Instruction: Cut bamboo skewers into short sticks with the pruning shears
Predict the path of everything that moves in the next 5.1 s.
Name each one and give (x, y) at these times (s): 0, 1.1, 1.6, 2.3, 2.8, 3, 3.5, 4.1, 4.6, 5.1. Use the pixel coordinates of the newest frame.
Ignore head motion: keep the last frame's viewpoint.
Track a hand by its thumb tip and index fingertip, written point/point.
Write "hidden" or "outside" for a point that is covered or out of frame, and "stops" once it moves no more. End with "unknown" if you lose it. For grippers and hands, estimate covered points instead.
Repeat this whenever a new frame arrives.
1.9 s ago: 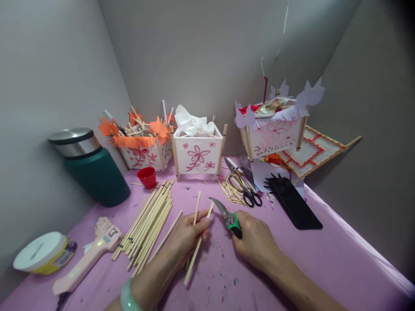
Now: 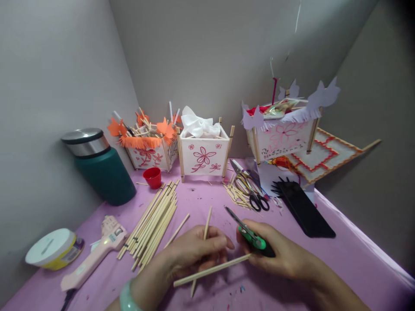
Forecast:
green-handled pruning shears: (252, 238) (237, 227) stops
pair of bamboo skewers: (206, 263) (205, 246) (204, 247) (203, 244) stops
left hand: (228, 239)/(233, 250) (221, 226)/(225, 217) (220, 229)/(225, 218) (220, 224)/(223, 213) stops
right hand: (250, 261)/(249, 251) (241, 239)/(236, 225) (240, 241)/(240, 236) (241, 241)/(238, 232) (240, 237)/(240, 232) (240, 237)/(237, 229) (240, 240)/(239, 232) (240, 241)/(237, 229) (240, 236)/(239, 230) (240, 239)/(239, 231)

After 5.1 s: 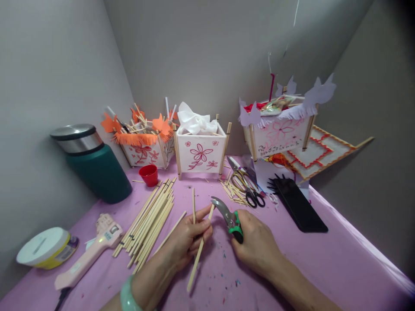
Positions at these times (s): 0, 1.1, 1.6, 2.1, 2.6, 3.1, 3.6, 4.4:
green-handled pruning shears: (233, 222) (253, 215) (245, 212) (234, 221) (234, 221) (233, 221) (232, 223) (231, 227)
pair of bamboo skewers: (198, 239) (164, 219) (195, 222) (192, 224) (191, 227) (191, 229) (193, 228) (196, 232)
single bamboo skewer: (170, 234) (169, 217) (203, 249) (199, 248) (201, 244) (200, 245) (201, 251) (201, 255)
left hand: (214, 222)/(218, 207) (174, 212)/(172, 217) (217, 214)/(217, 215) (210, 217)/(215, 215) (209, 217)/(211, 215) (211, 216)/(209, 217) (213, 220)/(214, 215) (218, 219)/(213, 224)
right hand: (236, 235)/(235, 228) (241, 220)/(237, 202) (239, 221)/(239, 202) (234, 232)/(229, 212) (233, 232)/(230, 217) (233, 232)/(231, 220) (232, 235)/(229, 221) (233, 239)/(230, 214)

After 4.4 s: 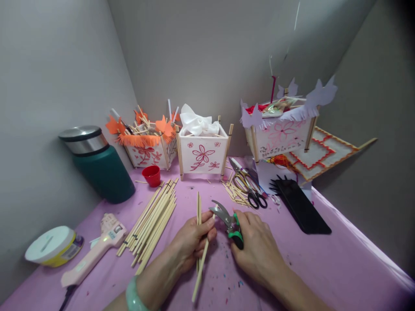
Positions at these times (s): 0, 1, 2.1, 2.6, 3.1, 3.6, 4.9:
left hand: (220, 219)/(216, 224) (219, 217)/(216, 219) (220, 217)/(221, 216) (219, 219)/(219, 210) (218, 219)/(217, 216) stops
right hand: (236, 239)/(232, 214) (237, 238)/(231, 211) (237, 239)/(231, 215) (238, 237)/(236, 231) (240, 242)/(235, 227) (239, 241)/(232, 220) (237, 239)/(231, 208)

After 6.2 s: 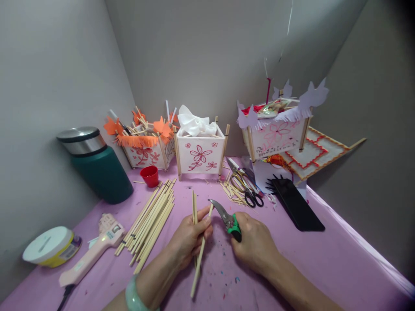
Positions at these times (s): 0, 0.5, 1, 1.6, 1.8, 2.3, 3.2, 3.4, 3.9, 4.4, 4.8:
green-handled pruning shears: (231, 223) (231, 225) (231, 224) (230, 224) (230, 225) (231, 225) (239, 227) stops
left hand: (218, 217)/(218, 211) (215, 218)/(212, 218) (217, 218)/(213, 216) (215, 217)/(213, 216) (216, 217)/(215, 217) (216, 217)/(214, 218) (210, 213)/(213, 209) (209, 212)/(214, 209) stops
right hand: (236, 235)/(233, 228) (235, 237)/(230, 221) (234, 236)/(230, 206) (233, 235)/(229, 207) (234, 237)/(229, 208) (235, 236)/(229, 212) (250, 201)/(250, 198) (265, 193)/(262, 193) (262, 194)/(264, 194) (271, 204)/(271, 203) (222, 178)/(223, 172)

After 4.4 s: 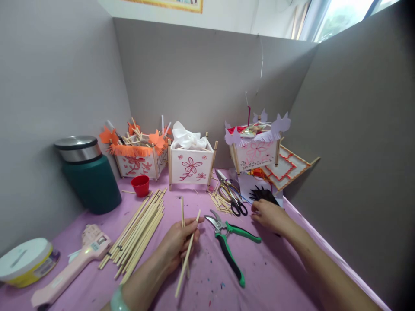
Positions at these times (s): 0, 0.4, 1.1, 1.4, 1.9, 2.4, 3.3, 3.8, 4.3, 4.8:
right hand: (254, 212)/(254, 211) (211, 188)/(212, 183) (229, 194)/(230, 190) (215, 190)/(216, 186) (248, 203)/(251, 200) (234, 187)/(236, 182) (230, 182)/(232, 177) (249, 198)/(251, 196) (253, 207)/(255, 201) (251, 204)/(253, 200)

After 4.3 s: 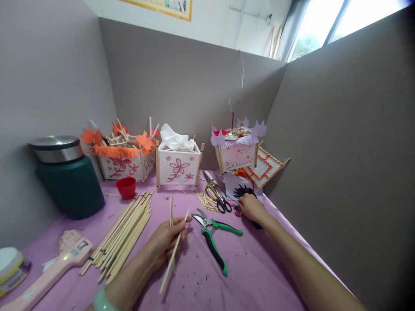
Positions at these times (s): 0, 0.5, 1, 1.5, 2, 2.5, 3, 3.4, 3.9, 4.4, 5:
green-handled pruning shears: (211, 230) (211, 230) (211, 230) (211, 230) (211, 230) (210, 231) (222, 211) (221, 211) (220, 217) (203, 227) (202, 228)
pair of bamboo skewers: (172, 235) (172, 235) (172, 234) (172, 234) (172, 235) (168, 231) (166, 227) (164, 228) (166, 228) (171, 232) (172, 232)
single bamboo skewer: (175, 251) (175, 251) (175, 251) (176, 250) (177, 250) (173, 248) (174, 240) (174, 240) (175, 243) (176, 251) (175, 249)
left hand: (189, 223)/(192, 220) (189, 222)/(192, 220) (190, 222)/(193, 222) (191, 222)/(192, 221) (189, 220)/(192, 219) (186, 217)/(189, 217) (181, 213)/(186, 211) (178, 214)/(182, 212) (182, 215)/(187, 209) (188, 219)/(191, 216) (190, 217)/(190, 220)
right hand: (237, 205)/(238, 200) (235, 202)/(237, 199) (248, 205)/(249, 203) (248, 209)/(260, 200) (232, 204)/(233, 201) (208, 248)/(208, 222) (229, 210)/(216, 201) (221, 212)/(213, 204) (216, 227)/(209, 207) (205, 239)/(202, 214) (206, 240)/(201, 217)

